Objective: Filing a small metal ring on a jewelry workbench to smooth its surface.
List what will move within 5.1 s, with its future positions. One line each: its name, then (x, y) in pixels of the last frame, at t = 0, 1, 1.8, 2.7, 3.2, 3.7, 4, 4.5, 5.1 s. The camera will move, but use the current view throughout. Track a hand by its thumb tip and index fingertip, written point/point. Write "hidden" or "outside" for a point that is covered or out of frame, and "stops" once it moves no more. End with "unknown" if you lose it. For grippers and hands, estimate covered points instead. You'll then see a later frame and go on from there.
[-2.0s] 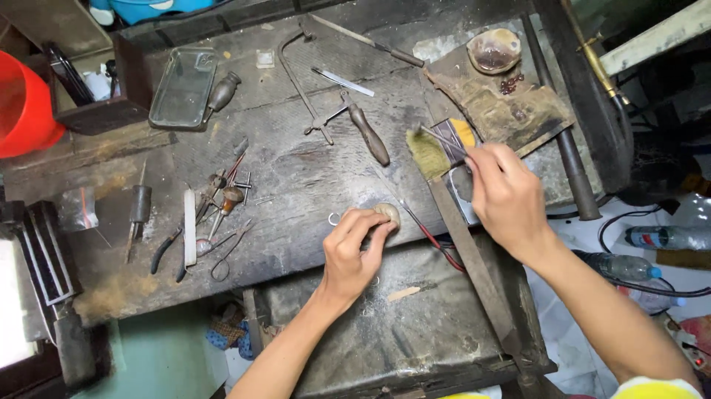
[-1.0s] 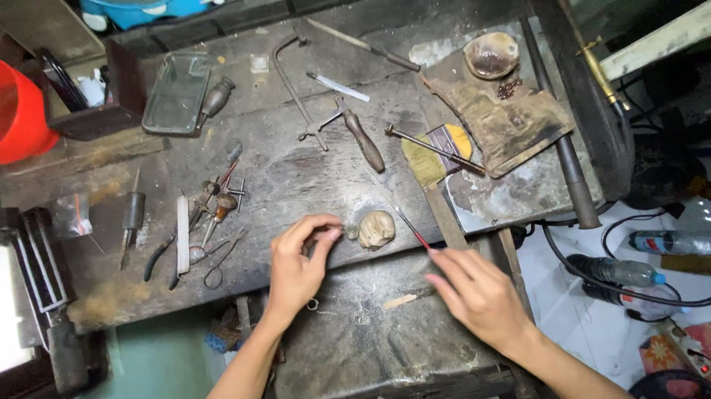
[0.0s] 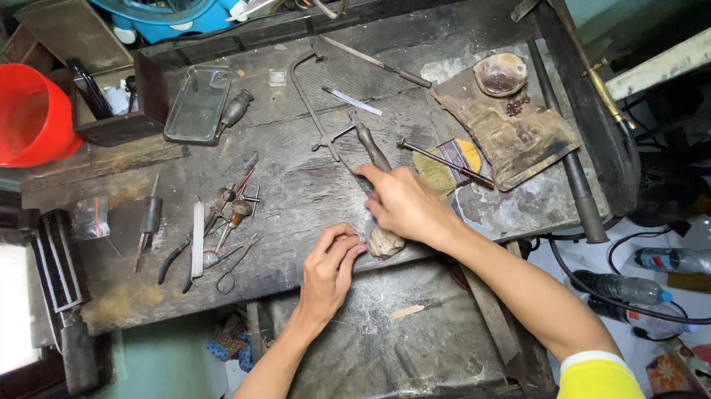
small silver ring: (362, 238) (353, 242) (376, 245) (395, 235) (393, 234) (395, 234) (394, 236) (393, 235) (389, 232)
large flat file: (480, 290) (480, 290) (480, 290) (465, 283) (433, 282) (434, 290) (438, 295) (428, 295) (392, 216)
jeweler's saw with wooden handle: (347, 122) (342, 124) (298, 132) stops
red-handled needle file: (358, 177) (295, 167) stops
left hand: (361, 244)/(361, 247) (354, 244)/(352, 246) (381, 255)/(375, 253) (398, 244)/(395, 243) (393, 241)/(396, 241) (390, 242)/(395, 242) (392, 243)/(393, 242) (391, 240)/(395, 242) (386, 240)/(392, 240)
right hand: (374, 206)/(362, 179) (359, 189)/(373, 159) (493, 316)/(501, 285) (472, 338)/(475, 309) (452, 344)/(450, 318) (449, 350)/(449, 326) (451, 355)/(451, 330) (448, 355)/(447, 333) (414, 278)/(412, 250)

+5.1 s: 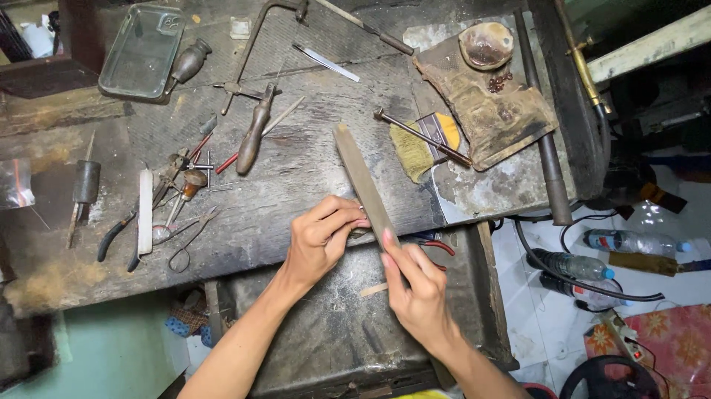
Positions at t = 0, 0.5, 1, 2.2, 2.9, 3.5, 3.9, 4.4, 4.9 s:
large flat file: (370, 196) (405, 252) (369, 193) (355, 167) (362, 184) (396, 277) (354, 166) (392, 262) (389, 211)
right hand: (386, 259)/(386, 231) (417, 315)/(422, 292) (387, 255)/(388, 225) (375, 231)/(375, 203) (379, 251)/(382, 224) (406, 330)/(410, 309) (375, 233)/(369, 215) (400, 316)/(405, 293) (400, 279)/(405, 257)

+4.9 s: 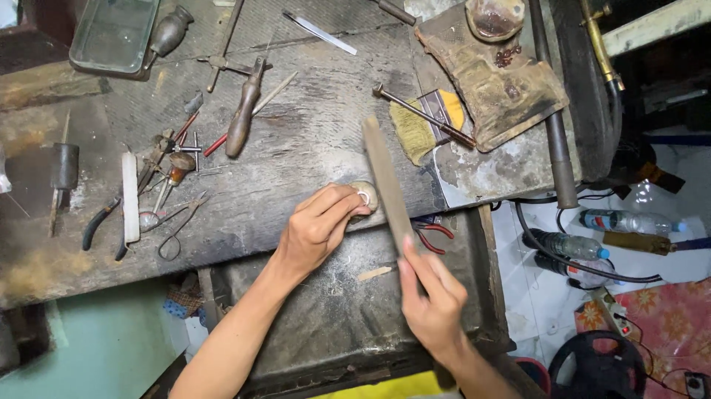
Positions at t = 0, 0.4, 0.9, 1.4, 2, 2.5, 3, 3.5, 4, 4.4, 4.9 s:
large flat file: (391, 194) (386, 227) (394, 220) (357, 164) (395, 252) (394, 200) (370, 178) (401, 260) (371, 177) (410, 248) (405, 251)
left hand: (361, 209)/(364, 204) (354, 203)/(360, 198) (361, 208)/(362, 202) (353, 205)/(364, 202) (349, 202)/(361, 200) (361, 209)/(363, 204) (357, 207)/(362, 203) (362, 209)/(361, 202) (361, 206)/(365, 209) (359, 208)/(364, 210) (348, 209)/(350, 205)
right hand: (402, 265)/(407, 243) (397, 284)/(401, 261) (405, 285)/(411, 261) (383, 232)/(381, 208) (407, 303)/(409, 284) (406, 268)/(413, 242) (385, 247)/(387, 221) (412, 319)/(416, 297) (391, 242)/(385, 222) (424, 304)/(427, 282) (412, 296)/(419, 276)

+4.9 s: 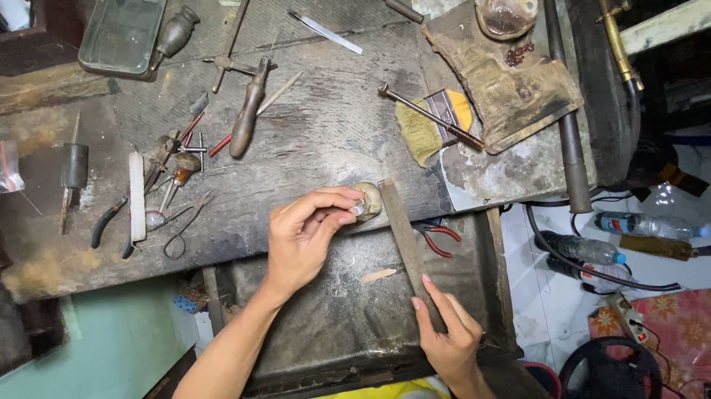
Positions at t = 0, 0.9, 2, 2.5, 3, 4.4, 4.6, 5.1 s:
large flat file: (410, 254) (413, 249) (362, 156) (399, 262) (375, 159) (364, 164) (373, 162) (369, 185)
left hand: (350, 211)/(352, 207) (361, 208)/(361, 202) (366, 208)/(368, 209) (350, 205)/(365, 202) (352, 207)/(365, 205) (352, 207)/(364, 207) (358, 211)/(364, 206) (350, 206)/(365, 206)
right hand: (416, 300)/(424, 279) (430, 318)/(431, 290) (389, 231)/(382, 211) (416, 329)/(420, 305) (398, 243)/(400, 213) (384, 244)/(388, 216) (391, 250)/(398, 223) (394, 261)/(395, 234)

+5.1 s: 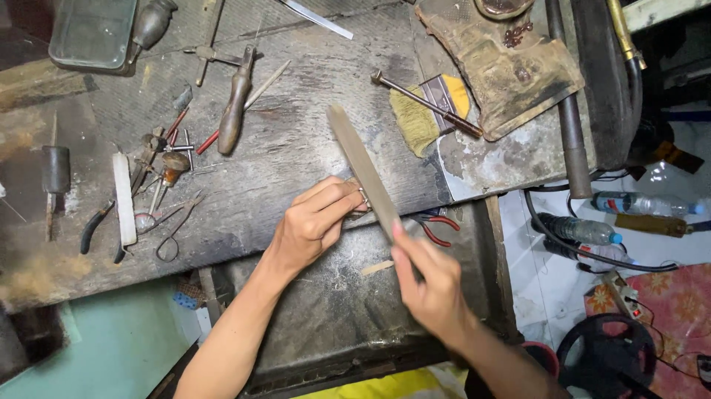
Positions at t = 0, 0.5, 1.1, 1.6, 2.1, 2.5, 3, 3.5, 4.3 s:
large flat file: (367, 177) (402, 243) (343, 140) (396, 255) (388, 173) (390, 232) (391, 209) (352, 145) (355, 164)
left hand: (348, 201)/(364, 200) (363, 209)/(362, 198) (355, 207)/(364, 204) (353, 200)/(362, 198) (364, 210)/(363, 201) (353, 204)/(363, 200) (360, 207)/(363, 201) (357, 207)/(366, 209) (349, 208)/(365, 205)
right hand: (395, 254)/(395, 227) (416, 308)/(420, 287) (378, 221)/(375, 195) (412, 320)/(413, 298) (409, 255)/(414, 227) (406, 296)/(408, 271) (407, 282)/(413, 256) (381, 221)/(372, 199) (384, 242)/(385, 207)

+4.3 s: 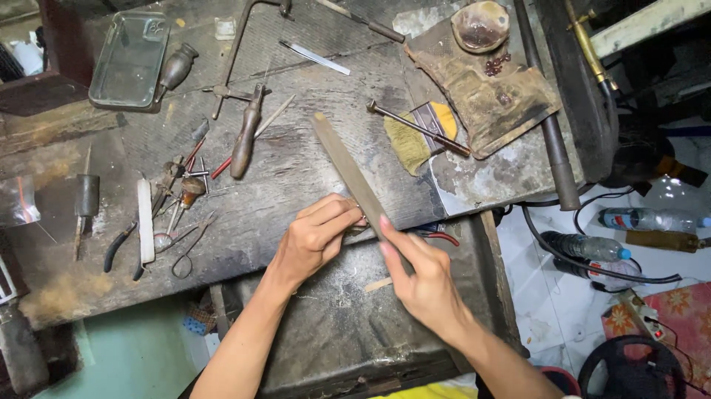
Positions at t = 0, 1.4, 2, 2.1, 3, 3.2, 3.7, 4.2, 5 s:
large flat file: (354, 181) (395, 261) (400, 259) (396, 269) (385, 239) (347, 168) (391, 266) (396, 238) (394, 268)
right hand: (382, 251)/(383, 219) (411, 322)/(414, 294) (418, 327)/(424, 299) (417, 331)/(417, 305) (401, 305)/(405, 278) (377, 236)/(374, 207) (402, 327)/(407, 303) (409, 311)/(414, 287) (407, 333)/(412, 310)

